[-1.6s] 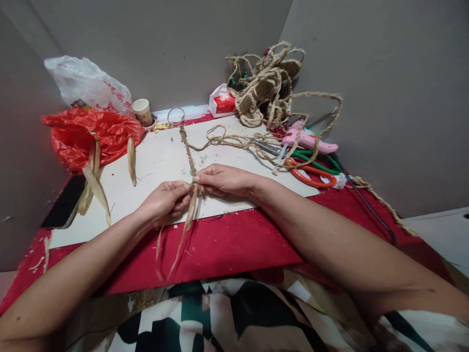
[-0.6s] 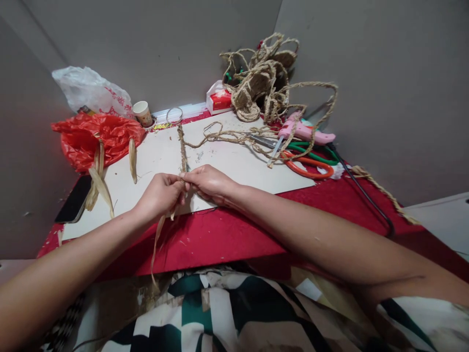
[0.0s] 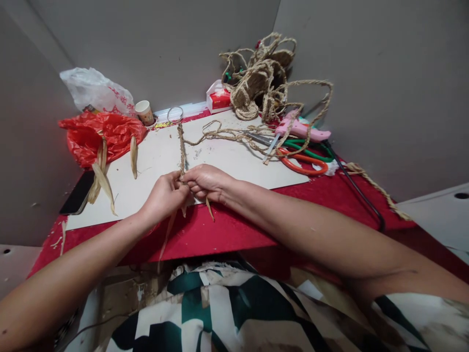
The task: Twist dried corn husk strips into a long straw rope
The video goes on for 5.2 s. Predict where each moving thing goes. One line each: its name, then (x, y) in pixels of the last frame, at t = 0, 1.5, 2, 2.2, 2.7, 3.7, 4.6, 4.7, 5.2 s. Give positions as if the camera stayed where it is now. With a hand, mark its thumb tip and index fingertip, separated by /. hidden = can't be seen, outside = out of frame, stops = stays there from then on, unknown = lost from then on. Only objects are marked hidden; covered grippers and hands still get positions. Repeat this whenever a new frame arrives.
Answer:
left hand: (189, 189)/(194, 182) (191, 179)/(190, 187) (190, 179)/(187, 186) (188, 178)/(185, 185) (187, 176)/(185, 184) (187, 177)/(179, 184) (189, 178)/(185, 188) (188, 179)/(183, 188) (187, 179)/(175, 186)
right hand: (182, 182)/(190, 180) (195, 178)/(197, 190) (182, 211)/(194, 218) (187, 168)/(192, 178) (185, 175)/(185, 182) (187, 183)/(190, 180) (189, 182)/(193, 190) stops

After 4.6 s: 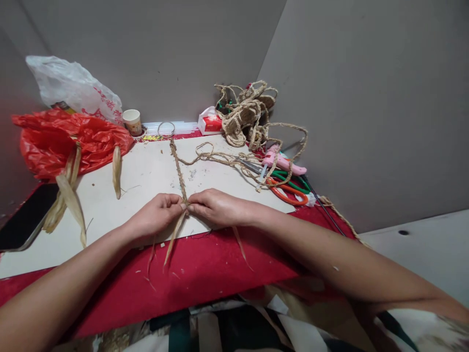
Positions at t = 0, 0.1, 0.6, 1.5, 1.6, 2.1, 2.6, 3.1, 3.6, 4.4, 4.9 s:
left hand: (193, 205)/(187, 216) (192, 206)/(184, 216) (189, 206)/(175, 213) (184, 207)/(178, 220) (185, 210)/(180, 219) (197, 230)/(192, 233) (190, 207)/(188, 216) (192, 204)/(182, 216) (191, 204)/(185, 218) (195, 207)/(190, 217) (199, 204)/(193, 214)
right hand: (189, 208)/(193, 218) (189, 209)/(192, 218) (189, 208)/(194, 216) (188, 205)/(190, 213) (187, 204)/(190, 213) (186, 207)/(190, 211) (186, 206)/(192, 210) (192, 210)/(196, 217) (196, 209)/(204, 216) (188, 226)/(192, 234) (186, 200)/(195, 215)

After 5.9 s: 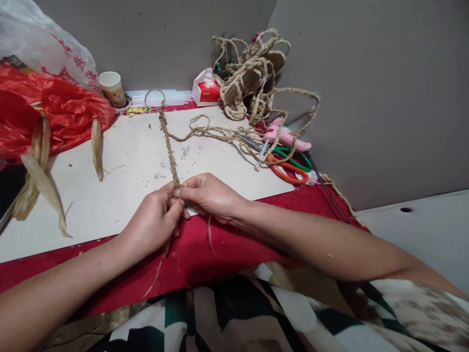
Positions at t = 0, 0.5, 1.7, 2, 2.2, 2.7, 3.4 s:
braided corn husk rope: (174, 167) (174, 165) (171, 163) (173, 171) (171, 176) (168, 174) (172, 170)
left hand: (189, 201)/(190, 199) (178, 188)/(181, 190) (180, 191)/(169, 206) (186, 195)/(180, 204) (185, 197)/(179, 203) (183, 199)/(177, 206) (176, 199)/(169, 215)
right hand: (176, 196)/(184, 206) (175, 192)/(185, 198) (178, 203)/(179, 209) (185, 242)/(186, 239) (201, 296)/(215, 288) (175, 189)/(181, 203) (176, 193)/(180, 206)

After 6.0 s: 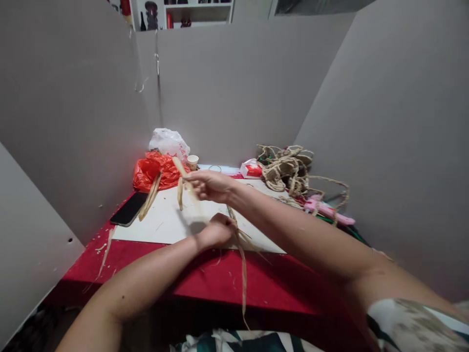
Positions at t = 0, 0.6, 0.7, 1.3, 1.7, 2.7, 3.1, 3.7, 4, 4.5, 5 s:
braided corn husk rope: (230, 198) (236, 204) (237, 202) (235, 201) (235, 202) (234, 203) (235, 203) (236, 186) (235, 204) (240, 205) (241, 206)
wide pale corn husk strip: (188, 182) (248, 252) (247, 262) (248, 282) (219, 277) (405, 219) (285, 215) (195, 211) (181, 225) stops
right hand: (183, 182)/(188, 183) (245, 246)/(257, 257) (242, 243)/(252, 255) (243, 249)/(252, 254) (239, 232)/(245, 238) (415, 160)/(421, 185) unknown

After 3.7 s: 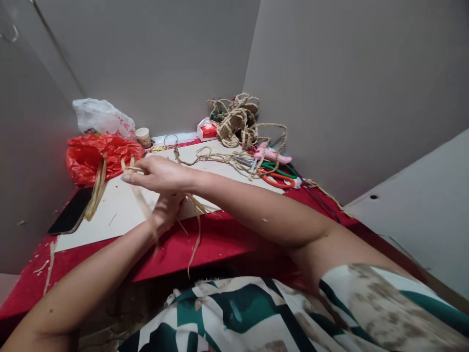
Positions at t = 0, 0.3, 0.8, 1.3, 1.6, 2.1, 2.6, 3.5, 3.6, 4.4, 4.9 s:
braided corn husk rope: (178, 158) (181, 178) (186, 178) (188, 178) stops
wide pale corn husk strip: (141, 198) (129, 217) stops
left hand: (190, 191)/(182, 198) (190, 187)/(189, 198) (193, 189)/(190, 199) (194, 187)/(189, 199) (195, 188)/(190, 201) (195, 189)/(190, 199) (196, 187)/(190, 200) (197, 191)/(197, 199) (196, 192)/(196, 199) (196, 204)/(198, 205) (197, 195)/(198, 194)
right hand: (131, 177)/(143, 183) (181, 164)/(178, 165) (196, 193)/(197, 194) (199, 191)/(203, 194) (197, 191)/(196, 193) (198, 189)/(199, 190) (194, 190)/(197, 190) (196, 196)/(197, 202) (195, 196)/(195, 202) (195, 198)/(203, 204) (200, 184)/(202, 192)

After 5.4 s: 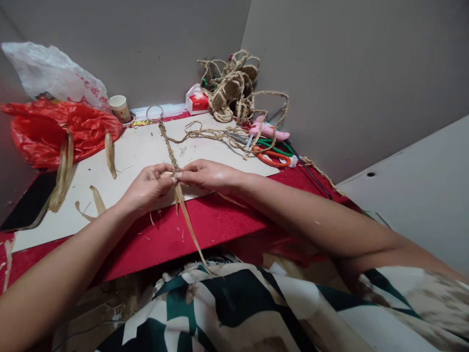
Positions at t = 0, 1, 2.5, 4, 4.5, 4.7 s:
left hand: (184, 179)/(178, 175) (177, 193)/(174, 190) (191, 178)/(189, 190) (184, 176)/(179, 185) (186, 183)/(186, 193) (179, 186)/(174, 199)
right hand: (173, 179)/(187, 186) (179, 184)/(192, 184) (190, 184)/(193, 193) (189, 168)/(190, 178) (180, 182)/(194, 188) (185, 185)/(187, 194)

